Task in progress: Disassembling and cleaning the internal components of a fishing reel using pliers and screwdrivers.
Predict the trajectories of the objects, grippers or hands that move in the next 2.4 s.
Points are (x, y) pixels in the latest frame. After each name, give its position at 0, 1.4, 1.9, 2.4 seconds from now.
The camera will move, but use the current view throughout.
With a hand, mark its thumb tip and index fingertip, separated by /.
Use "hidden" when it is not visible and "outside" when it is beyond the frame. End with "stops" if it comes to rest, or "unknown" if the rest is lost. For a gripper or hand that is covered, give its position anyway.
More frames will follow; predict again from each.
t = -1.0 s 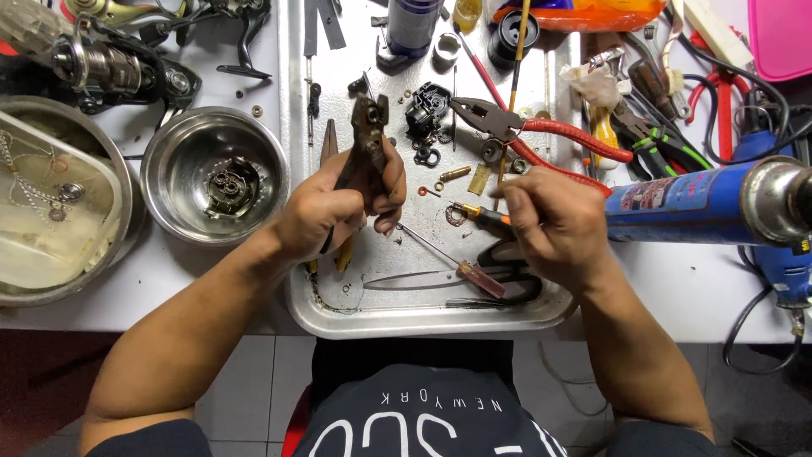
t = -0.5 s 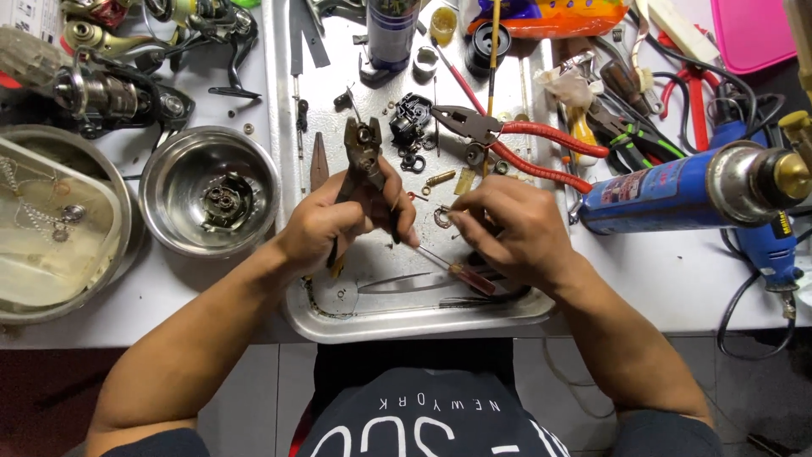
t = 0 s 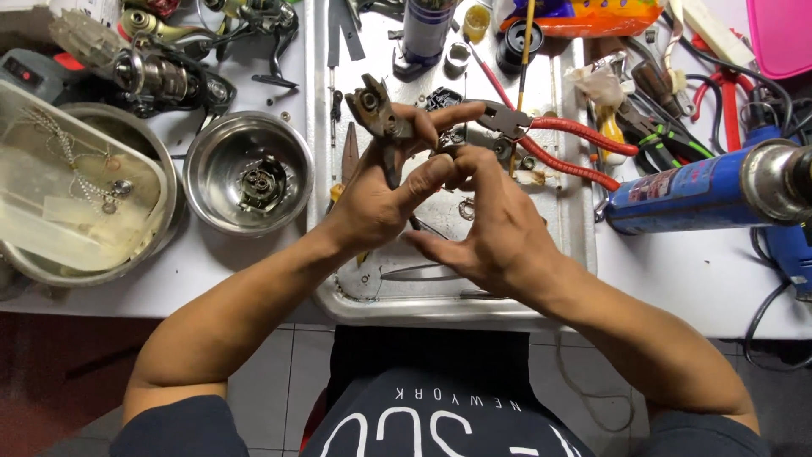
dark metal slip-joint pliers: (391, 152) (424, 194) (420, 202) (427, 216)
tiny metal reel part: (447, 147) (359, 99) (379, 115) (395, 127)
left hand: (446, 164)/(436, 138) (350, 112)/(352, 97) (376, 130)/(375, 115) (392, 141)/(390, 124)
right hand: (411, 240)/(451, 168) (448, 251)/(477, 210) (436, 254)/(459, 210) (589, 93)/(599, 65)

